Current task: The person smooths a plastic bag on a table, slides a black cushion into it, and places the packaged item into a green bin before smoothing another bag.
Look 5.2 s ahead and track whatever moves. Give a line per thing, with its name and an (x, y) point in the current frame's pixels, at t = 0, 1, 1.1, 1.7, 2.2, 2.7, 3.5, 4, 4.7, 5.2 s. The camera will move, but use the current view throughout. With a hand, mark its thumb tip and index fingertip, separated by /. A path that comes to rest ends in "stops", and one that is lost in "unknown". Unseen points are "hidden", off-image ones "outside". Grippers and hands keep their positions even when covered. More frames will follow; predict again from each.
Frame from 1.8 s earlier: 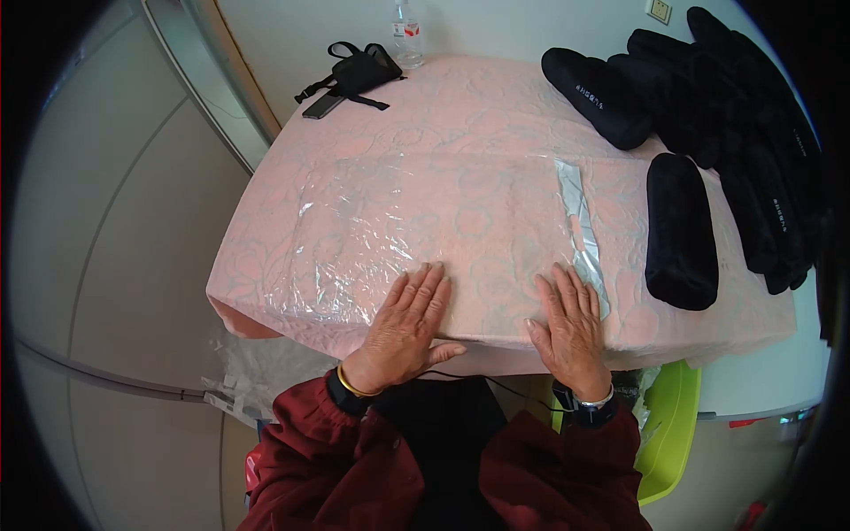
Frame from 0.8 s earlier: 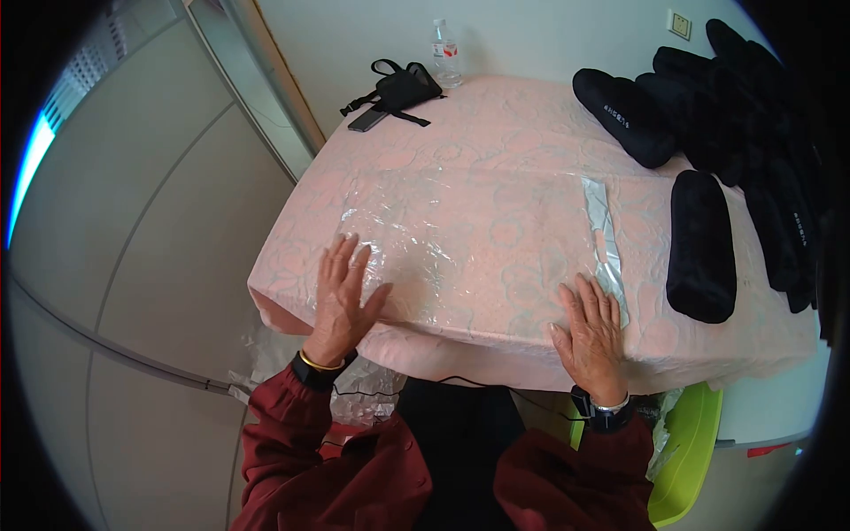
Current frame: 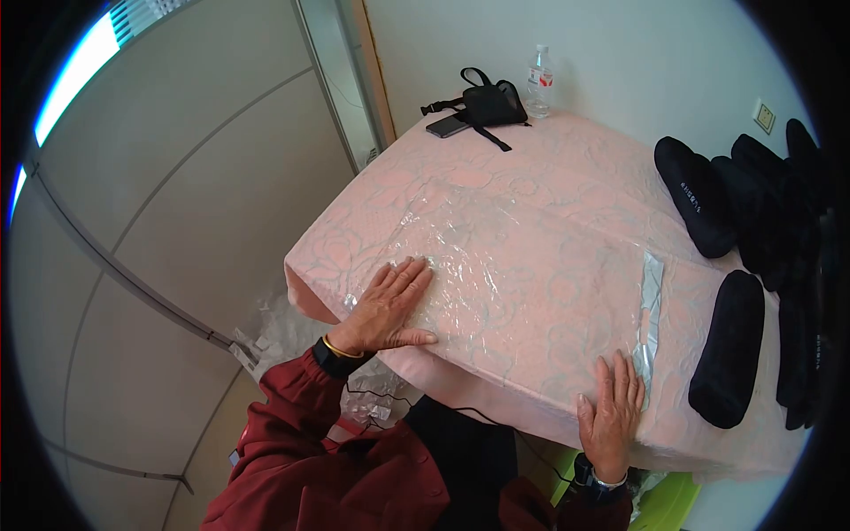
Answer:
clear plastic bag with white handle strip: (521, 285) (521, 285) (524, 284) (523, 305) (522, 313) (526, 312) (523, 334) (522, 344) (527, 335) (551, 364)
left hand: (433, 345)/(426, 272) (550, 377)/(559, 325) (553, 383)/(562, 330) (516, 421)/(527, 348) (499, 425)/(520, 366) (560, 425)/(577, 361) (420, 365)/(401, 306) (525, 428)/(540, 372) (427, 330)/(407, 272) (477, 381)/(469, 310)
right hand: (580, 400)/(604, 361) (537, 375)/(565, 332) (541, 386)/(572, 338) (524, 431)/(560, 376) (540, 415)/(574, 366) (543, 418)/(580, 366) (571, 436)/(606, 397) (526, 404)/(555, 357) (584, 397)/(619, 355) (565, 409)/(598, 367)

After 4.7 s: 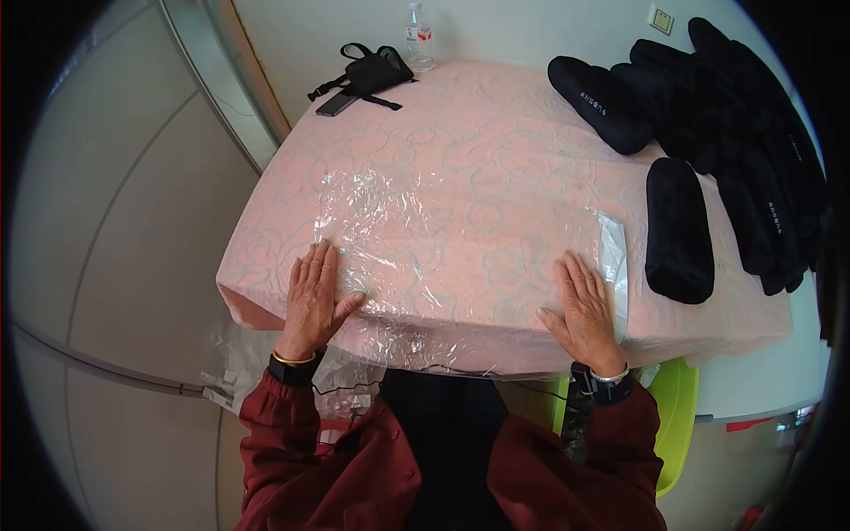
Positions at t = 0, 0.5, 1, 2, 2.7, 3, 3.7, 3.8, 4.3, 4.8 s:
clear plastic bag with white handle strip: (465, 272) (496, 291) (515, 297) (457, 277) stops
left hand: (365, 297)/(329, 249) (428, 328)/(394, 262) (421, 331)/(401, 271) (313, 307)/(311, 300) (507, 332)/(510, 275) (433, 311)/(415, 248) (352, 275)/(317, 232) (393, 282)/(363, 227) (515, 324)/(516, 252) (411, 260)/(387, 204)
right hand: (542, 313)/(562, 263) (526, 329)/(543, 279) (499, 332)/(508, 277) (493, 314)/(501, 268) (524, 314)/(543, 268) (531, 320)/(547, 271) (529, 319)/(546, 272) unknown

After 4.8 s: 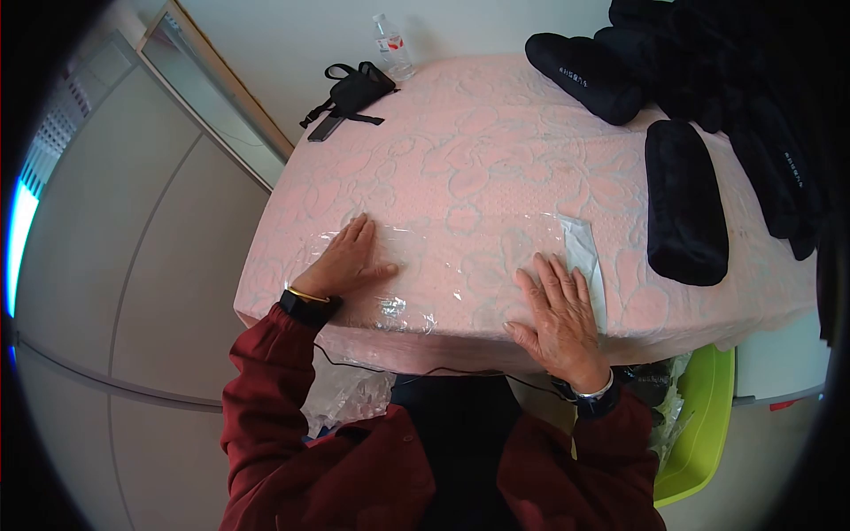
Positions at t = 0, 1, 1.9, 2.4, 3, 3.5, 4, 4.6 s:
left hand: (394, 273)/(369, 221) (438, 328)/(441, 261) (334, 289)/(312, 252) (403, 331)/(378, 275) (352, 328)/(317, 282) (336, 341)/(303, 298) (335, 343)/(304, 301) (331, 348)/(297, 323)

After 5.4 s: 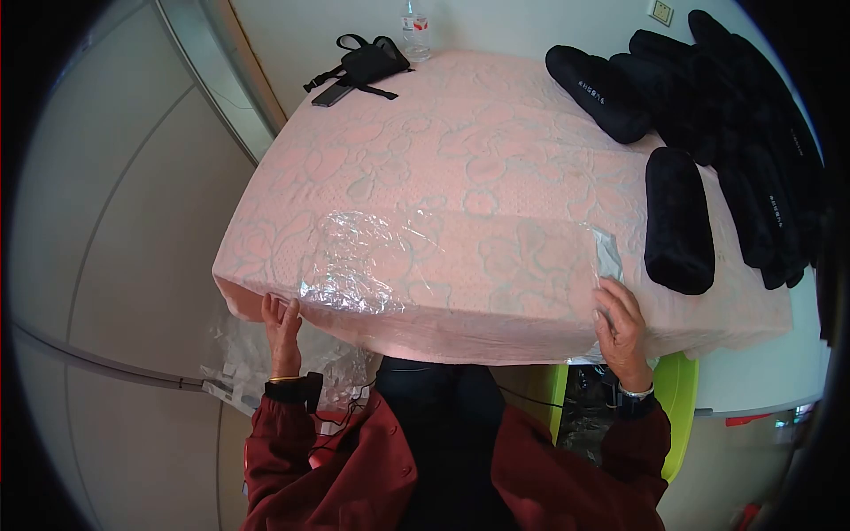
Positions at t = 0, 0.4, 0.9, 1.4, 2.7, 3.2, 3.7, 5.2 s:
left hand: (291, 302)/(268, 293) (306, 314)/(309, 310) (322, 324)/(334, 317) (315, 328)/(322, 327) (334, 323)/(335, 307) (341, 322)/(347, 301) (339, 308)/(342, 295) (336, 336)/(339, 335)
right hand: (599, 315)/(600, 292) (591, 339)/(593, 298) (593, 336)/(591, 293) (578, 336)/(590, 293) (586, 334)/(590, 289) stops

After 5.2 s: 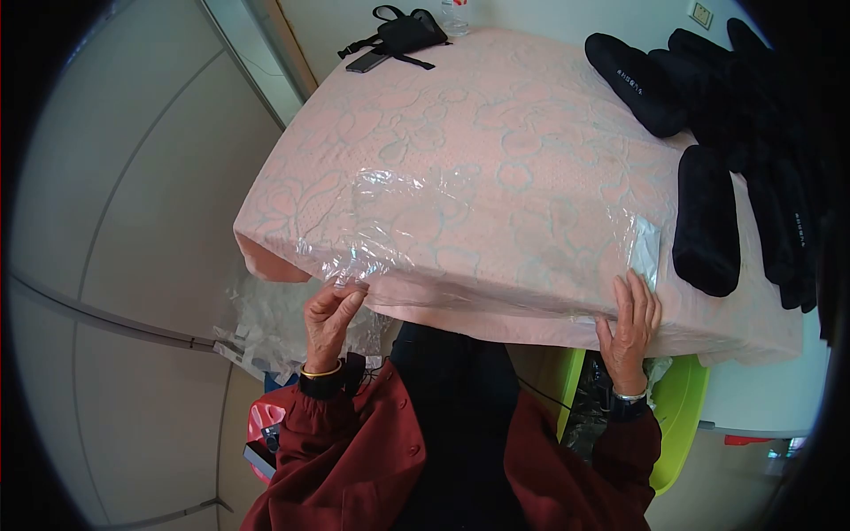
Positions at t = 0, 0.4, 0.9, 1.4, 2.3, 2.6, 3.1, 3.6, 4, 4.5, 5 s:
clear plastic bag with white handle strip: (481, 248) (473, 247) (457, 251) (436, 248) (364, 231) (469, 168) (484, 213) (478, 208) (475, 212) (464, 191) (457, 182)
left hand: (359, 299)/(361, 298) (345, 301)/(351, 294) (349, 290)/(350, 279) (315, 271)/(312, 255) (172, 255)/(157, 217) (358, 242)/(295, 157) (426, 256)/(419, 199) (436, 254)/(422, 210) (429, 282)/(413, 253) (418, 260)/(414, 253) (452, 281)/(449, 269)
right hand: (606, 316)/(618, 279) (598, 316)/(618, 280) (609, 314)/(619, 287) (624, 305)/(619, 289) (613, 289)/(607, 283) (621, 252)/(614, 254) (602, 264)/(619, 234) (551, 323)/(548, 278) (628, 215)/(619, 206) (592, 271)/(596, 234) (561, 303)/(571, 254)

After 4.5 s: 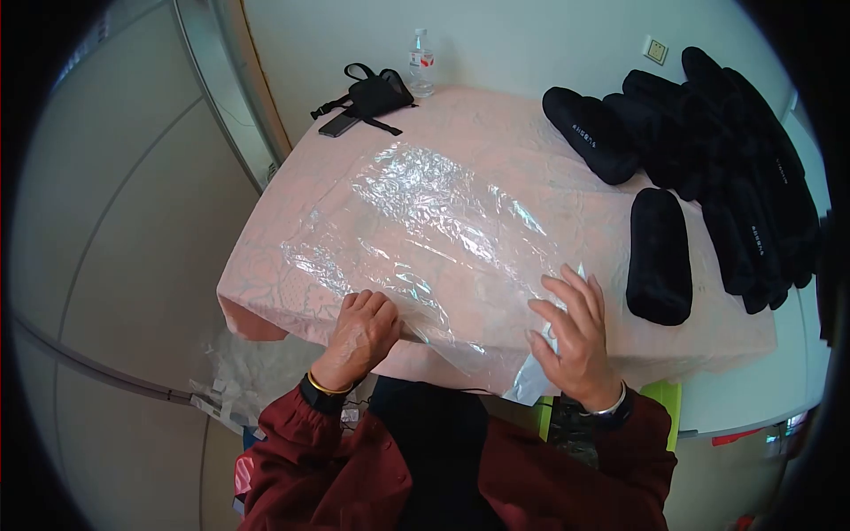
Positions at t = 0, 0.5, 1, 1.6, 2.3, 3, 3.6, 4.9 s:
clear plastic bag with white handle strip: (432, 263) (425, 255) (418, 265) (437, 254) (437, 254) (436, 277) (451, 275) (451, 295)
left hand: (394, 326)/(390, 320) (424, 343)/(421, 333) (491, 355)/(492, 302) (501, 357)/(501, 302) (333, 276)/(311, 241) (505, 348)/(500, 292) (345, 297)/(321, 256) (335, 282)/(307, 245)
right hand: (546, 326)/(547, 297) (521, 355)/(528, 313) (524, 324)/(525, 297) (515, 337)/(527, 290) (518, 347)/(533, 296) (490, 347)/(511, 286) (523, 371)/(553, 303) (544, 338)/(567, 286)

